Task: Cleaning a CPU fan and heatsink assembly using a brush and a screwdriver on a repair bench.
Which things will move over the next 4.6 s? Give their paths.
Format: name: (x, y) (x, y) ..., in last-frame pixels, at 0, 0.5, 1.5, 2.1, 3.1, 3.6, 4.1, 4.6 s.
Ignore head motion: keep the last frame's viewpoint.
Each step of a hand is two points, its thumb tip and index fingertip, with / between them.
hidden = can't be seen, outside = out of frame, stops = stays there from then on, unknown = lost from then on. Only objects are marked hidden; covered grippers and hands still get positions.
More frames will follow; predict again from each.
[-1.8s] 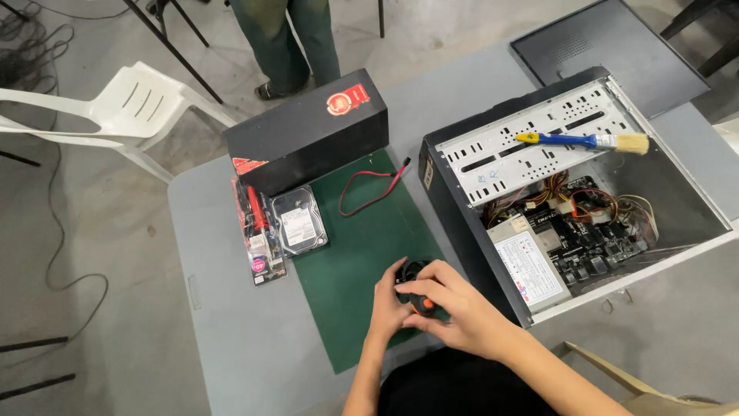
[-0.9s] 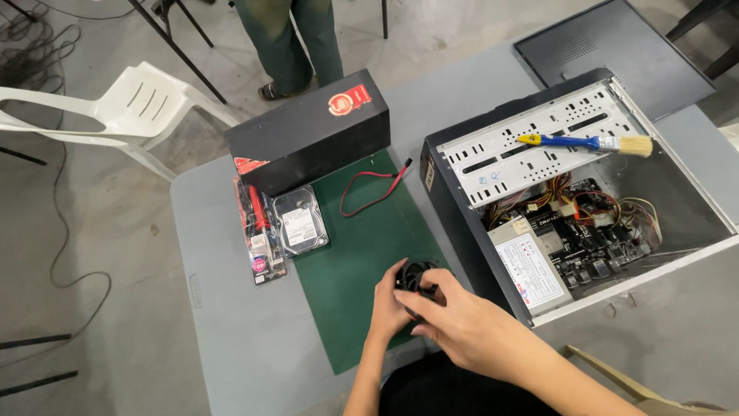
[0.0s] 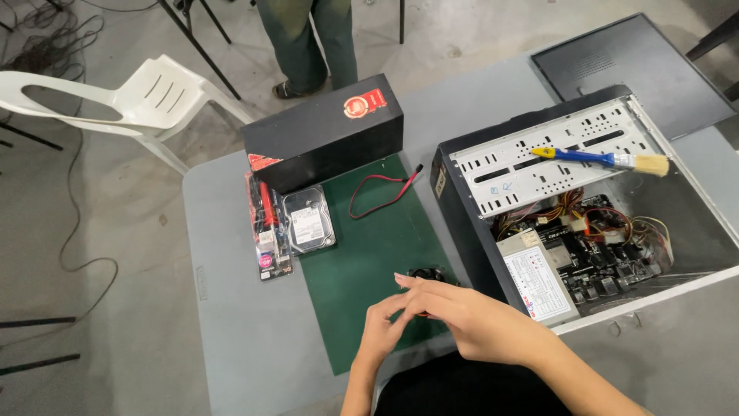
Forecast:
black and orange screwdriver: (423, 312) (424, 305) (429, 295) (433, 290) (443, 263) (434, 258) (416, 266) (425, 253)
left hand: (416, 313)/(418, 299) (417, 306)/(413, 304) (415, 312)/(423, 284) (407, 307)/(413, 287) (412, 310)/(404, 300) (430, 310)/(408, 268) stops
right hand: (453, 327)/(409, 319) (416, 328)/(398, 288) (422, 315)/(414, 286) (431, 308)/(421, 280) (438, 278)/(436, 249) (423, 272)/(425, 243) (427, 278)/(404, 259) (417, 266)/(406, 243)

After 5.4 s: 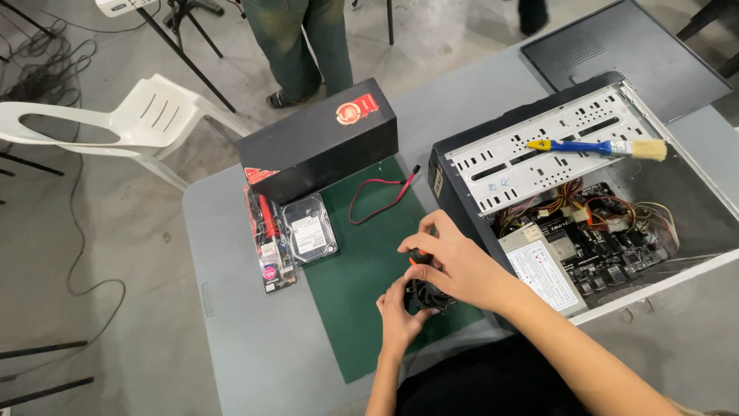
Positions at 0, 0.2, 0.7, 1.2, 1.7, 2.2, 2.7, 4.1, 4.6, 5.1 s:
black and orange screwdriver: (418, 258) (427, 252) (421, 267) (428, 261) (427, 259) (422, 267) (430, 271) (440, 274) (448, 258) (460, 257)
right hand: (409, 271)/(404, 252) (415, 268)/(421, 239) (433, 279)/(417, 265) (415, 277)/(415, 260) (446, 265)/(416, 254) (426, 278)/(403, 259) (415, 277)/(405, 259) (425, 290)/(436, 262) (442, 275)/(436, 251) (453, 275)/(448, 253)

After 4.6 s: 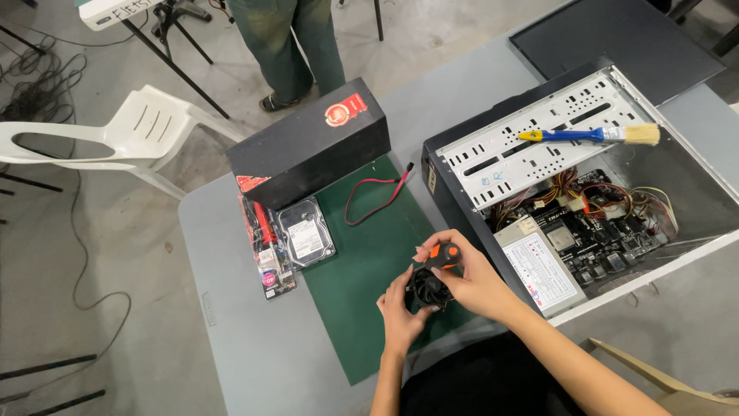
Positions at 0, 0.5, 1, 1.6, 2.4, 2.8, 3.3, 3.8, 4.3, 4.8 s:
black and orange screwdriver: (442, 255) (454, 253) (471, 250) (475, 244) (482, 243) (480, 245) (465, 247) (457, 261) (458, 256) (471, 253)
right hand: (437, 272)/(430, 249) (449, 272)/(442, 250) (472, 268)/(462, 245) (476, 264)/(466, 238) (480, 259)/(475, 233) (478, 261)/(472, 236) (447, 256)/(450, 242) (458, 273)/(445, 250) (459, 265)/(452, 253) (461, 270)/(465, 242)

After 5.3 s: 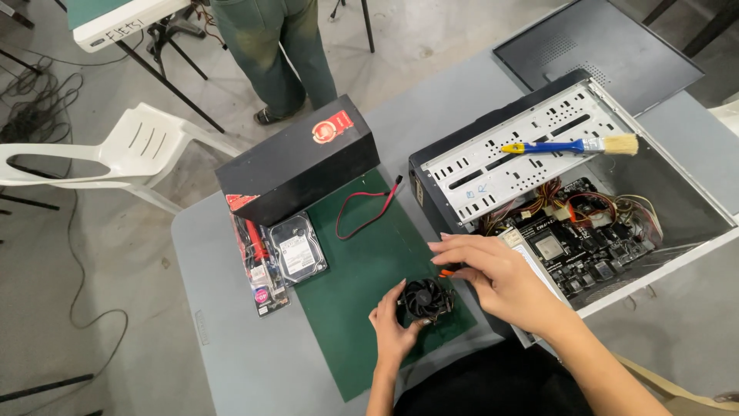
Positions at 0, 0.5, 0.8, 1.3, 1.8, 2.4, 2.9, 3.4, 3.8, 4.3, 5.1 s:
black and orange screwdriver: (450, 272) (448, 272) (454, 269) (455, 260) (441, 260) (447, 268) (444, 267) (444, 278) (452, 274) (457, 264) (460, 269)
right hand: (466, 278)/(440, 265) (453, 285)/(438, 259) (457, 284)/(449, 261) (476, 271)/(448, 245) (453, 270)/(439, 247) (458, 281)/(439, 257) (450, 282)/(446, 260) (444, 289)/(440, 268) (445, 290)/(442, 261) (459, 281)/(456, 239) (457, 286)/(451, 251)

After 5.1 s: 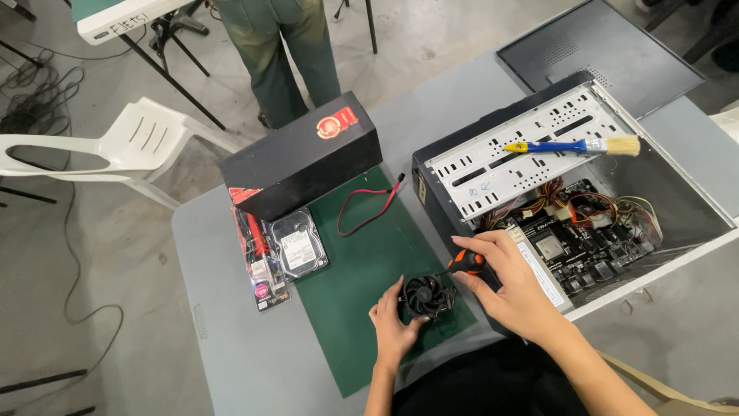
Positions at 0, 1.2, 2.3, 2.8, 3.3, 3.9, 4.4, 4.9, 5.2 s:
black and orange screwdriver: (464, 261) (480, 263) (436, 271) (428, 281) (444, 274) (489, 266) (492, 273) (464, 282) (446, 297)
left hand: (429, 319)/(402, 279) (428, 319)/(402, 279) (427, 320)/(403, 280) (428, 319)/(405, 280) (428, 319)/(404, 279) (427, 321)/(424, 275) (429, 319)/(426, 272) (421, 322)/(407, 273) (422, 327)/(406, 278)
right hand: (461, 279)/(456, 244) (497, 279)/(479, 243) (451, 284)/(432, 256) (448, 298)/(416, 273) (468, 288)/(436, 265) (497, 283)/(504, 244) (501, 290)/(501, 253) (469, 297)/(468, 261) (449, 313)/(447, 279)

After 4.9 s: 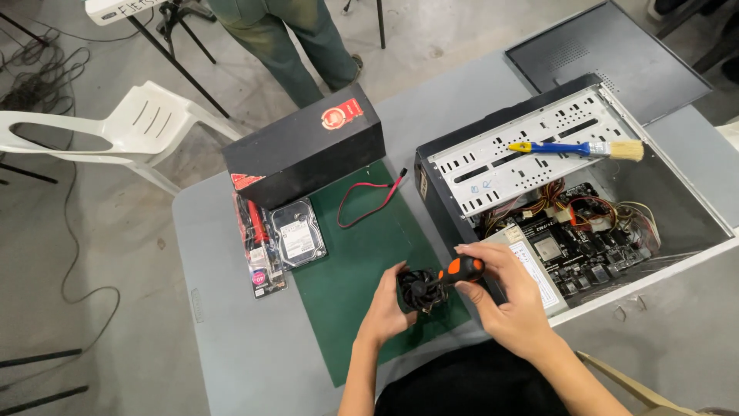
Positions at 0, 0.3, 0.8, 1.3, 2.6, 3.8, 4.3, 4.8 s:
black and orange screwdriver: (457, 270) (439, 285) (489, 259) (484, 268) (416, 326) stops
black CPU fan: (418, 290) (413, 293) (407, 282) (365, 267) (403, 291) (371, 267) (375, 259) (375, 257)
left hand: (415, 313)/(403, 265) (415, 319)/(402, 269) (408, 307)/(383, 261) (374, 290)/(338, 255) (406, 318)/(385, 276) (344, 257)/(359, 245) (362, 249)/(374, 230) (358, 249)/(375, 231)
right hand: (461, 287)/(462, 251) (441, 302)/(441, 268) (496, 277)/(515, 237) (487, 285)/(506, 249) (433, 298)/(438, 288) (381, 282)/(376, 279) (386, 265)/(380, 263) (385, 263)/(381, 264)

